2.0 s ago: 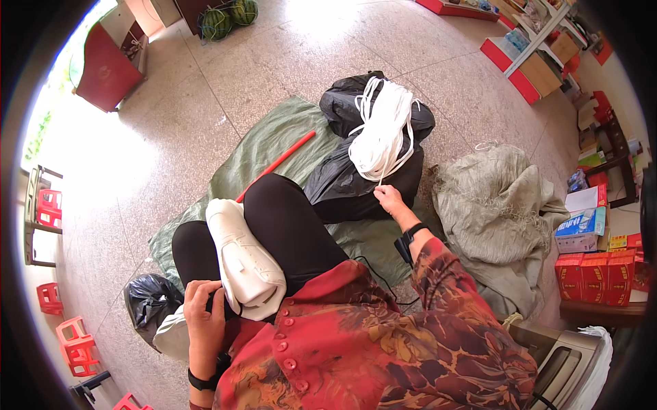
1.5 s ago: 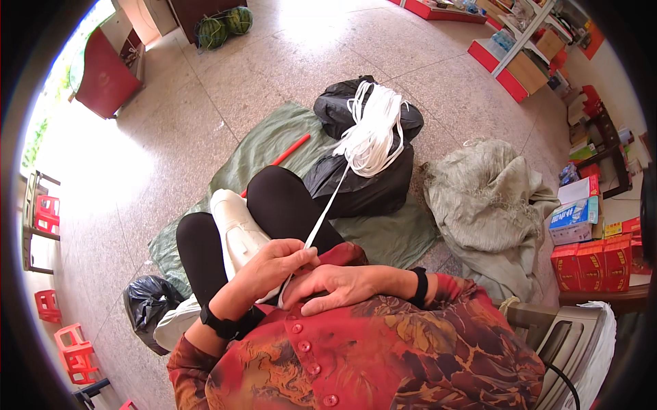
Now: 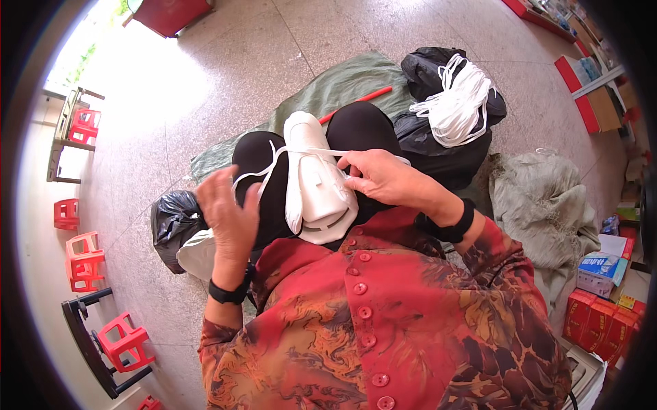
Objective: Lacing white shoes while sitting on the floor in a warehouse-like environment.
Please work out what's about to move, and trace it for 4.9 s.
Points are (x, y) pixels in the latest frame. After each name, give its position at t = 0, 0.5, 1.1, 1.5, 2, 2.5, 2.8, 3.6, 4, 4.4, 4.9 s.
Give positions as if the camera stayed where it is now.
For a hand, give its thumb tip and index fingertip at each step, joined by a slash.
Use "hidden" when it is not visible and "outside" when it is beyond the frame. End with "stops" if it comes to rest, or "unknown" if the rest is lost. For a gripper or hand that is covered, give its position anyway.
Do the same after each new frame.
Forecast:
white shoelace: (311, 151) (307, 149) (306, 149) (308, 150) (308, 149) (308, 149) (306, 148) (311, 148) (307, 147) (342, 139) (341, 139)
left hand: (255, 186)/(235, 167) (260, 194)/(255, 188) (263, 187)/(263, 188) (287, 176)/(289, 175) (288, 168)/(288, 164) (290, 168)/(290, 164) (288, 168)/(288, 164) (294, 162)/(296, 158) (305, 174)/(296, 163) (296, 166)/(296, 162) (299, 166)/(298, 161)
right hand: (348, 182)/(346, 170) (345, 154)/(341, 149) (352, 160)/(348, 156) (339, 158)/(335, 155) (338, 152)/(335, 149) (338, 152)/(334, 151) (334, 156)/(329, 153) (335, 156)/(336, 153) (327, 159)/(329, 153) (310, 168)/(312, 156) (310, 166)/(304, 159)

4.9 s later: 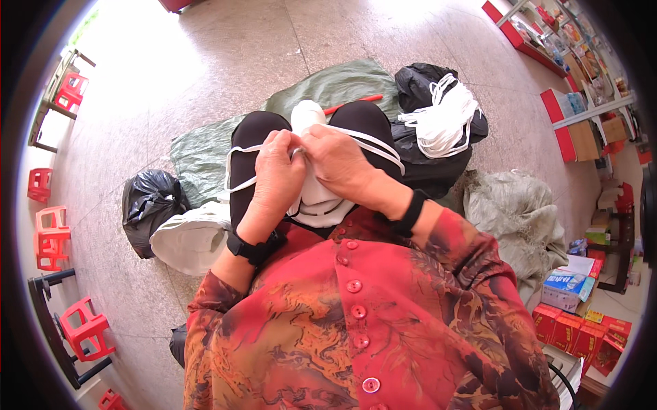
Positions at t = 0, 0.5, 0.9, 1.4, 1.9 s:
white shoelace: (344, 131) (319, 132) (329, 134) (327, 131) (308, 139)
white sneaker: (316, 179) (320, 174) (329, 181) (328, 173) (313, 172)
left hand: (298, 152)/(297, 147) (324, 150)/(296, 141) (320, 149)/(316, 138) (311, 151)/(305, 148) (292, 117)/(306, 124)
right hand: (311, 153)/(306, 145) (334, 163)/(339, 144) (337, 152)/(335, 148) (339, 152)/(340, 141) (313, 137)/(316, 136)

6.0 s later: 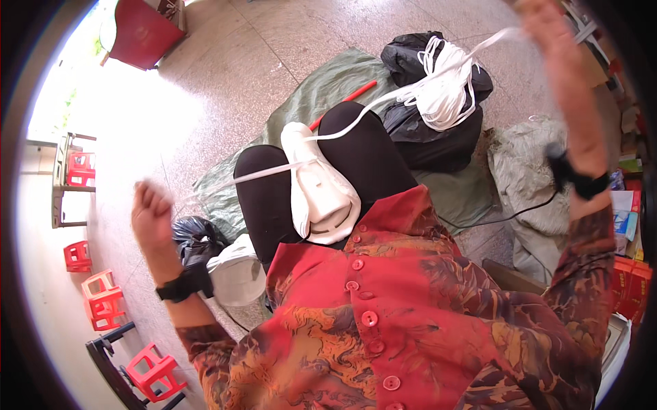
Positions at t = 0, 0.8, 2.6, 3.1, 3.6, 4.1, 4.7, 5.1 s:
white shoelace: (308, 154) (309, 160) (312, 162) (268, 177) (307, 183) (327, 167) (334, 169) (280, 277)
left hand: (142, 180)/(145, 194) (284, 184)/(287, 176) (297, 179)/(300, 175) (255, 190)/(251, 187) (256, 239)/(256, 267) (293, 164)/(293, 167) (312, 145)/(312, 148) (332, 143)/(327, 138)
right hand: (564, 59)/(550, 33) (332, 161)/(336, 162) (342, 173)/(335, 170) (317, 217)/(315, 210) (443, 99)/(444, 122) (568, 79)/(560, 86) (321, 209)/(315, 198) (278, 256)/(301, 245)

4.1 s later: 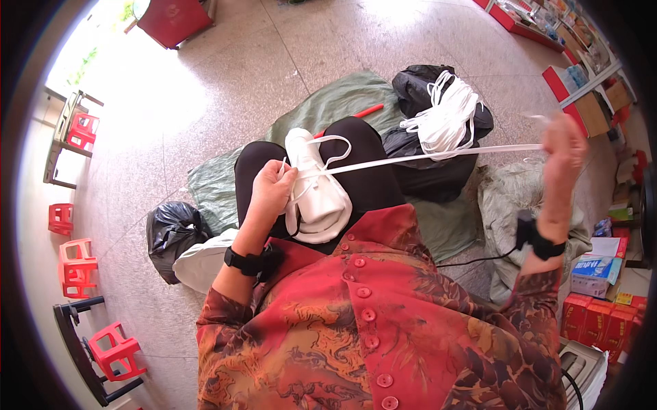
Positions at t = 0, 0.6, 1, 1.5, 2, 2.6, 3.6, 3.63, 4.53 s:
white shoelace: (326, 171) (331, 176) (269, 262) (329, 163) (303, 172) stops
left hand: (291, 166)/(291, 169) (315, 150)/(314, 153) (335, 150)/(330, 146) (249, 137)/(249, 169) (130, 203)/(133, 209) (281, 191)/(284, 190) (278, 190)/(283, 186) (278, 189)/(283, 185) (290, 196)/(288, 184)
right hand: (555, 117)/(547, 123) (313, 211)/(309, 200) (282, 229)/(303, 225) (520, 63)/(513, 54) (353, 174)/(343, 166) (334, 173)/(337, 174) (332, 175)/(334, 176) (333, 175)/(334, 176) (338, 185)/(338, 174)

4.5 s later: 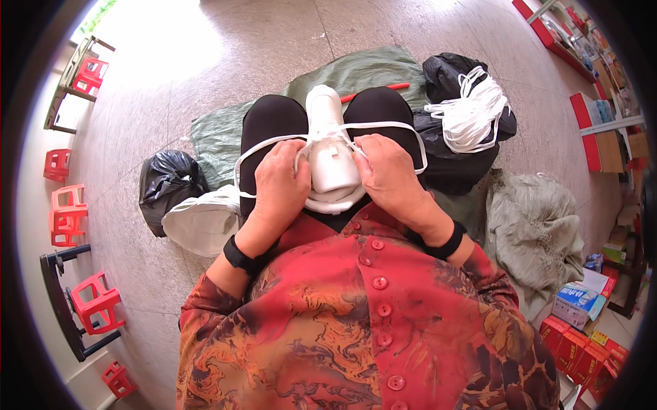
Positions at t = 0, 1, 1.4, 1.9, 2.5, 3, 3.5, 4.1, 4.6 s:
white shoelace: (326, 133) (358, 132) (352, 141) (350, 141) (354, 136) (324, 134) (322, 135) (330, 144) (327, 146)
white sneaker: (331, 154) (342, 142) (338, 160) (338, 159) (349, 164) (332, 157) stops
left hand: (304, 161)/(304, 148) (358, 174)/(360, 169) (316, 150)/(314, 149) (314, 153)/(318, 146) (334, 154)/(340, 144) (275, 74)/(272, 69) (285, 102)/(280, 94) (325, 162)/(318, 153) (278, 124)/(285, 130)
right hand: (358, 158)/(360, 146) (422, 105)/(415, 104) (400, 125)/(396, 130) (393, 134)/(389, 137) (366, 164)/(364, 156) (347, 157)/(345, 149) (346, 154)/(341, 147) (342, 151)/(340, 138) (335, 147)/(337, 138)

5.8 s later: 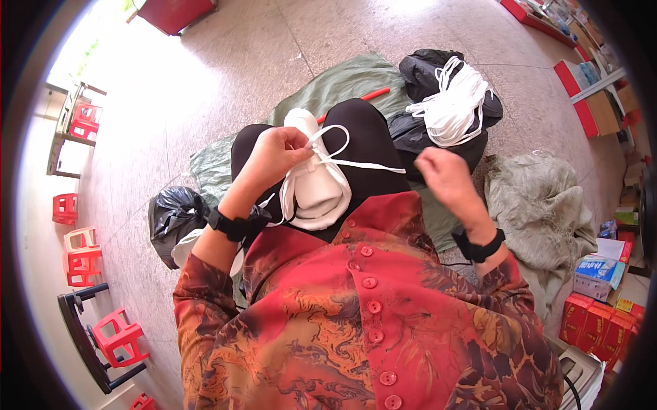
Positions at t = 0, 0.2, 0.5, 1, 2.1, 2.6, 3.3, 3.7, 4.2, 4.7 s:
white shoelace: (321, 157) (317, 155) (316, 159) (310, 158) (308, 169) (310, 167) (313, 164) (309, 163) stops
white sneaker: (315, 176) (315, 176) (310, 162) (313, 173) stops
left hand: (307, 150)/(306, 146) (294, 128)/(300, 126) (299, 118)/(314, 116) (264, 130)/(279, 158) (302, 201)/(302, 184) (292, 197)/(285, 178) (167, 211)/(173, 202) (182, 186)/(197, 181) (271, 183)/(272, 184) (280, 179)/(281, 178)
right hand: (422, 163)/(422, 162) (329, 195)/(329, 178) (299, 202)/(300, 191) (294, 70)/(293, 82) (350, 176)/(338, 171) (353, 147)/(357, 156) (483, 92)/(474, 89) (337, 165)/(338, 163) (333, 162)/(336, 162) (334, 169)/(337, 168)

